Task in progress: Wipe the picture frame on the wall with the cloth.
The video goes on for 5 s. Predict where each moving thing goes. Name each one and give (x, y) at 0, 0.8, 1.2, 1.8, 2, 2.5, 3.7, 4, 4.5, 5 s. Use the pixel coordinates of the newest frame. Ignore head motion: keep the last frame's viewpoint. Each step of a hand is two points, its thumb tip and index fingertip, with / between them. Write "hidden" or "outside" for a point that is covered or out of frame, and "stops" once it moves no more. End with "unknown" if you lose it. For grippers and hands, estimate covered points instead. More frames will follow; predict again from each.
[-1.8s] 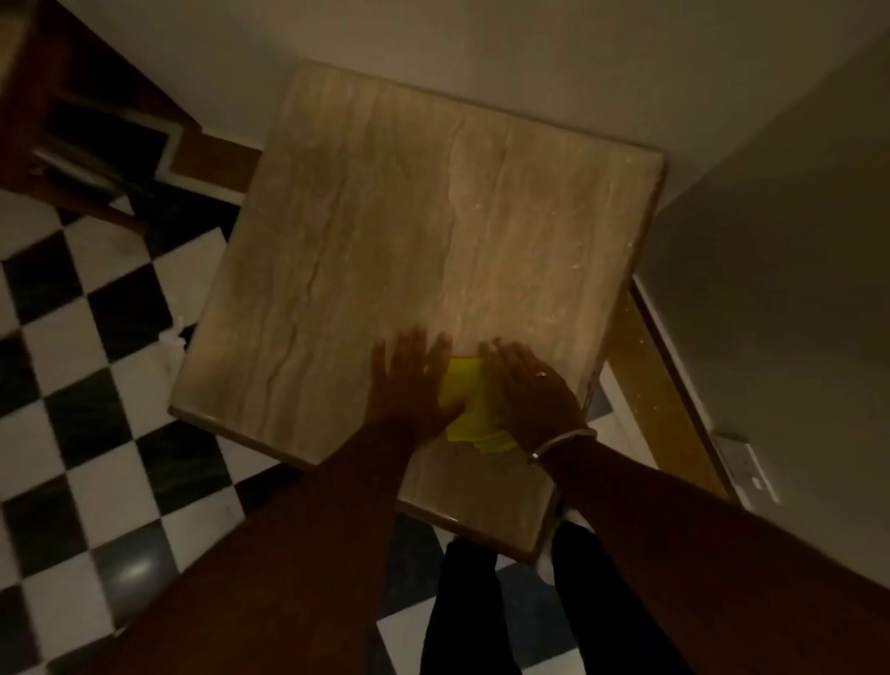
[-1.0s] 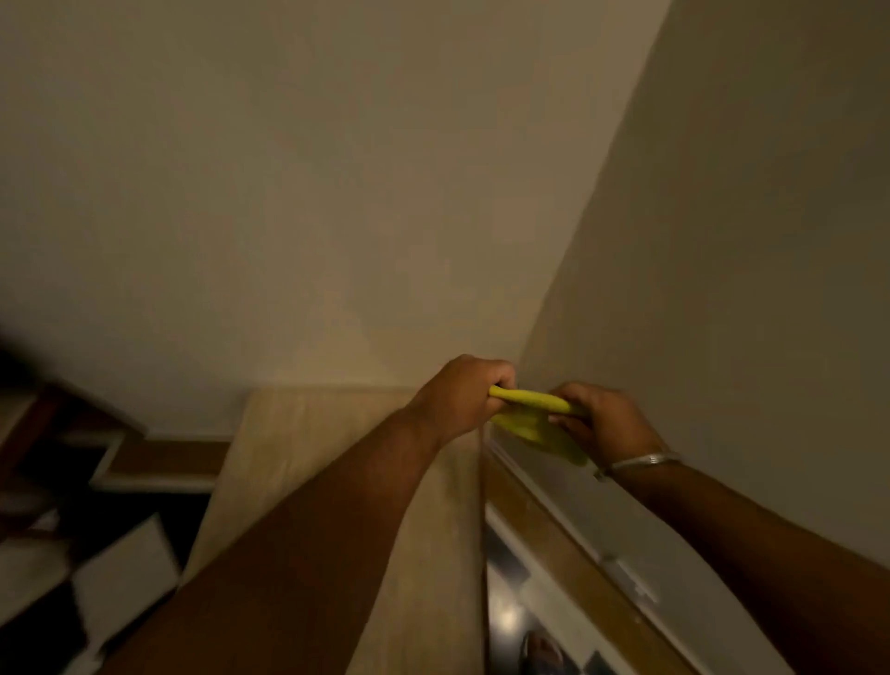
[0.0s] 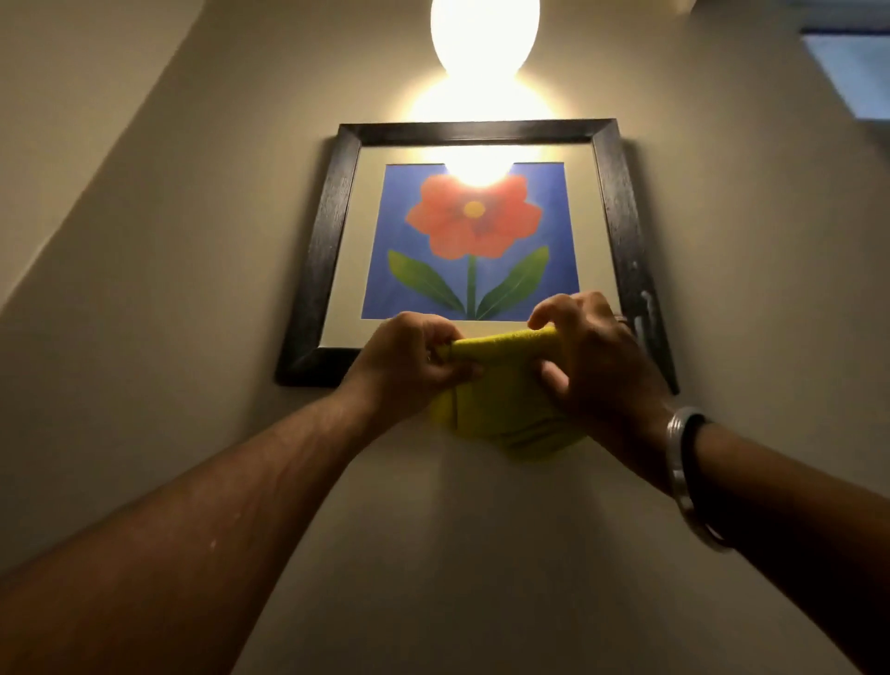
yellow cloth: (503, 390) (614, 363) (611, 379) (596, 352) (583, 248) (592, 253) (594, 263) (593, 243) (591, 215) (518, 338)
left hand: (480, 370)/(458, 367) (423, 356)/(426, 290) (422, 354)/(422, 289) (424, 352)/(429, 292) (422, 352)/(427, 293) (426, 356)/(432, 294) (442, 364)/(433, 293) (442, 363)/(431, 291) (443, 363)/(429, 293) (411, 371)/(407, 307)
right hand: (541, 366)/(537, 326) (608, 398)/(622, 349) (602, 411)/(601, 362) (600, 363)/(600, 316) (585, 248)/(590, 208) (598, 240)/(595, 204) (595, 258)/(595, 210) (597, 256)/(596, 209) (600, 241)/(606, 197) (519, 362)/(516, 307)

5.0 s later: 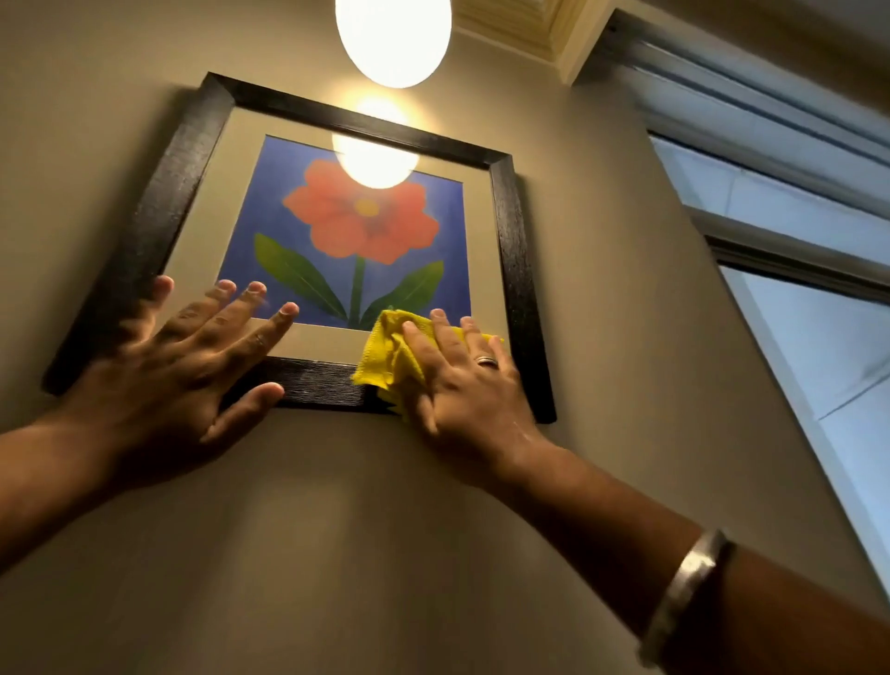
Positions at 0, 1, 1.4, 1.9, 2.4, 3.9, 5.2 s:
yellow cloth: (407, 352) (348, 369) (377, 313) (339, 283) (336, 393) (485, 271) (455, 338)
left hand: (272, 384)/(276, 304) (168, 384)/(177, 292) (174, 387)/(171, 290) (170, 385)/(168, 290) (172, 385)/(174, 292) (172, 384)/(191, 298) (170, 384)/(194, 301)
right hand: (407, 379)/(408, 317) (341, 362)/(340, 311) (371, 312)/(366, 266) (308, 317)/(294, 267) (332, 438)/(306, 351) (487, 264)/(499, 236) (440, 363)/(449, 293)

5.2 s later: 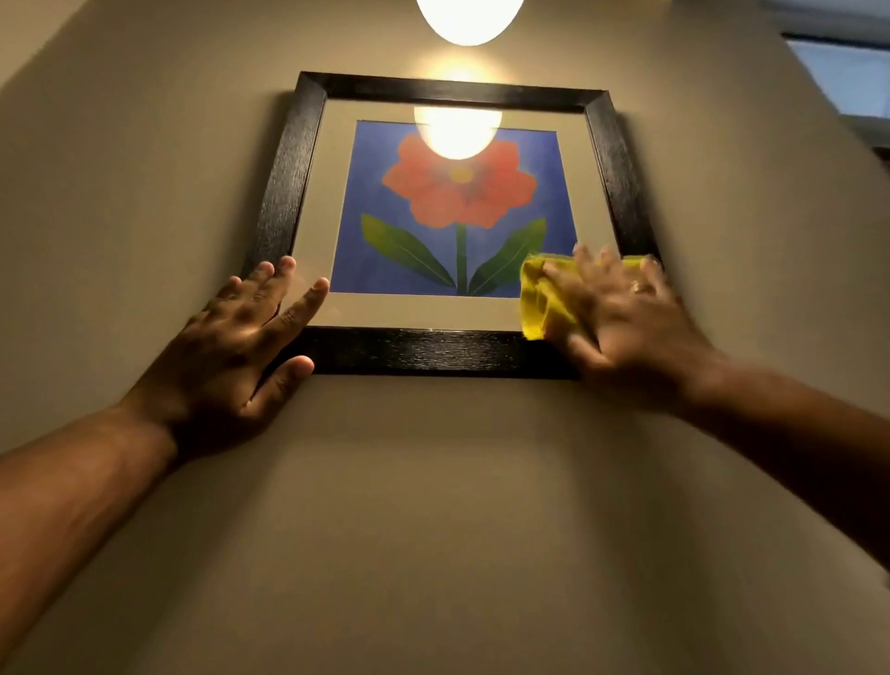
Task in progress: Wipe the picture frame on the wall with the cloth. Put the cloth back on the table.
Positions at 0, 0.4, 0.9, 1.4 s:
yellow cloth: (566, 295) (595, 355) outside hidden
left hand: (307, 355)/(316, 280) (319, 372)/(298, 271) outside/(323, 465) unknown
right hand: (552, 322)/(554, 248) (633, 431)/(591, 345) (409, 625)/(392, 589) unknown

